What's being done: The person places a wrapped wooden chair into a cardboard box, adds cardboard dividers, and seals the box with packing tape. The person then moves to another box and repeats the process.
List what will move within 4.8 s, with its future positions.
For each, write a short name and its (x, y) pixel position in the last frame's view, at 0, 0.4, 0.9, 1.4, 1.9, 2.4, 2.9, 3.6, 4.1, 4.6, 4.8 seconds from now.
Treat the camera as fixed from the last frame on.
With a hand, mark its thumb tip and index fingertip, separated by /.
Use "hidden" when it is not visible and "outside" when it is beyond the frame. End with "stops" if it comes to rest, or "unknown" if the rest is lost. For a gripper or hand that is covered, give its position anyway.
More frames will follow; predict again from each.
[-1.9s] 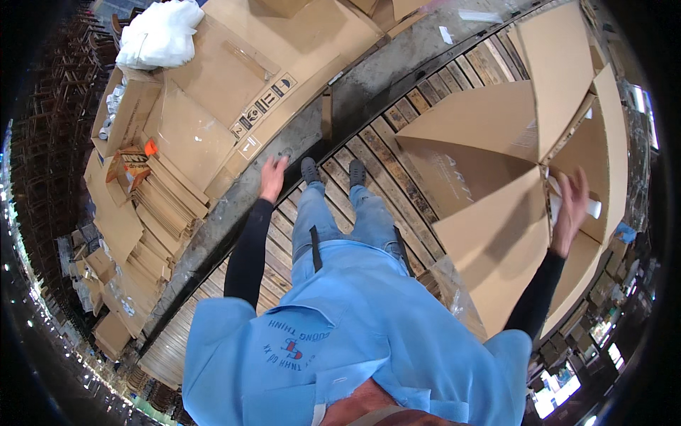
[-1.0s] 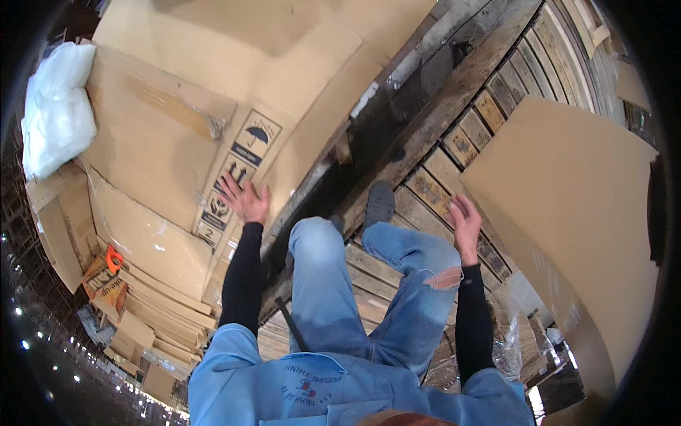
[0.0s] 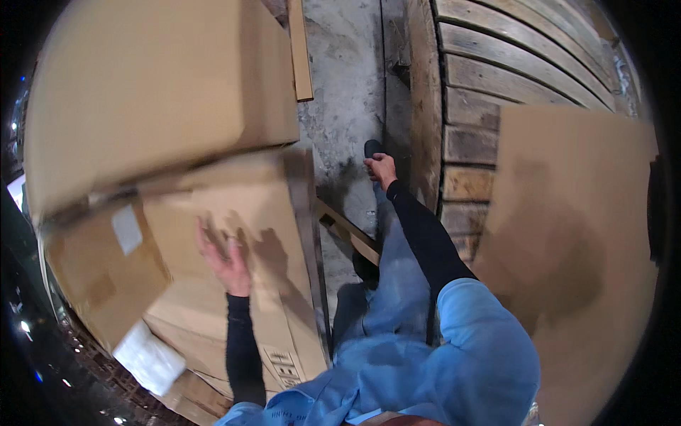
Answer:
long square cardboard tube divider: (300, 45) (300, 45) (325, 66) (394, 181) (194, 332) (192, 336) (191, 338) outside outside hidden hidden
long square cardboard tube divider: (347, 231) (347, 231) (347, 231) (347, 231) (347, 231) (335, 226) (363, 205) (539, 402) (558, 424) (529, 381) outside
left hand: (227, 237)/(199, 224) (193, 220)/(169, 218) (187, 219)/(173, 212) (226, 203)/(205, 183) (263, 361)/(251, 344) (236, 359)/(259, 362) (243, 346)/(261, 353) (255, 316)/(266, 298) (256, 345)/(254, 322) outside outside
right hand: (364, 159)/(371, 157) (303, 101)/(324, 86) (322, 100)/(340, 81) (384, 217)/(404, 171) (327, 331)/(326, 309) (329, 223)/(336, 215) (366, 200)/(369, 195) (525, 374)/(532, 372) (547, 396)/(551, 385) (530, 361)/(549, 341) outside

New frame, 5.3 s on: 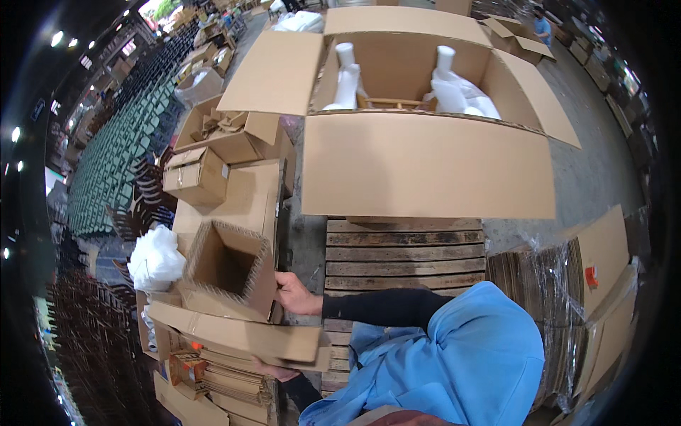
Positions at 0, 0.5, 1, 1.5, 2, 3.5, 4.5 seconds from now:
long square cardboard tube divider: (223, 332) (194, 325) (486, 95) (320, 59) (480, 148) (459, 140) (459, 140)
long square cardboard tube divider: (234, 272) (404, 324) (507, 201) (586, 143) (606, 105) (466, 33) (407, 55)
left hand: (252, 355)/(256, 340) (275, 358)/(269, 328) (489, 265)/(466, 210) (311, 92)/(286, 81) (369, 147)/(375, 126) (425, 69)/(419, 58) (430, 80)/(429, 78)
right hand: (263, 296)/(250, 278) (427, 318)/(373, 300) (505, 243)/(515, 180) (591, 174)/(581, 169) (620, 93)/(612, 89) (479, 37)/(470, 26) (447, 66)/(441, 48)

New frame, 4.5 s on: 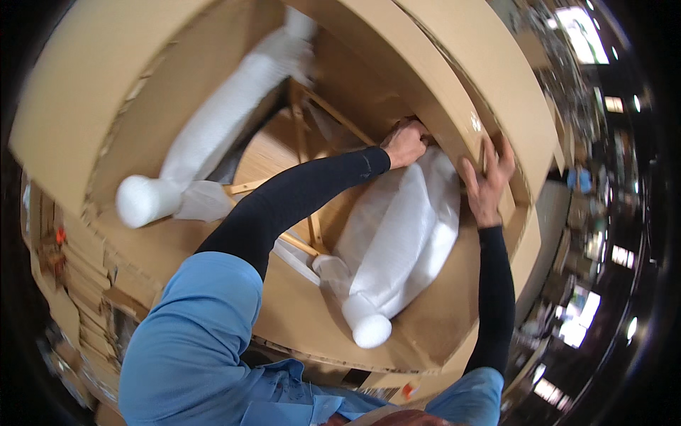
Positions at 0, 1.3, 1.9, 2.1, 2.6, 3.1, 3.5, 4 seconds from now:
long square cardboard tube divider: (325, 373) (325, 373) (232, 338) (230, 344) (243, 389) outside (404, 363) (237, 388)
long square cardboard tube divider: (431, 85) (415, 97) (433, 102) stops
left hand: (424, 142)/(426, 134) (390, 60)/(382, 45) (239, 51)/(250, 3) (29, 218)/(12, 201) (193, 361)/(176, 319) unknown
right hand: (465, 161)/(487, 136) (467, 171)/(479, 154) (288, 379)/(279, 347) (289, 372)/(277, 339) (296, 412)/(286, 393) (471, 408)/(457, 329) (441, 340)/(456, 279) (377, 346)/(382, 330)

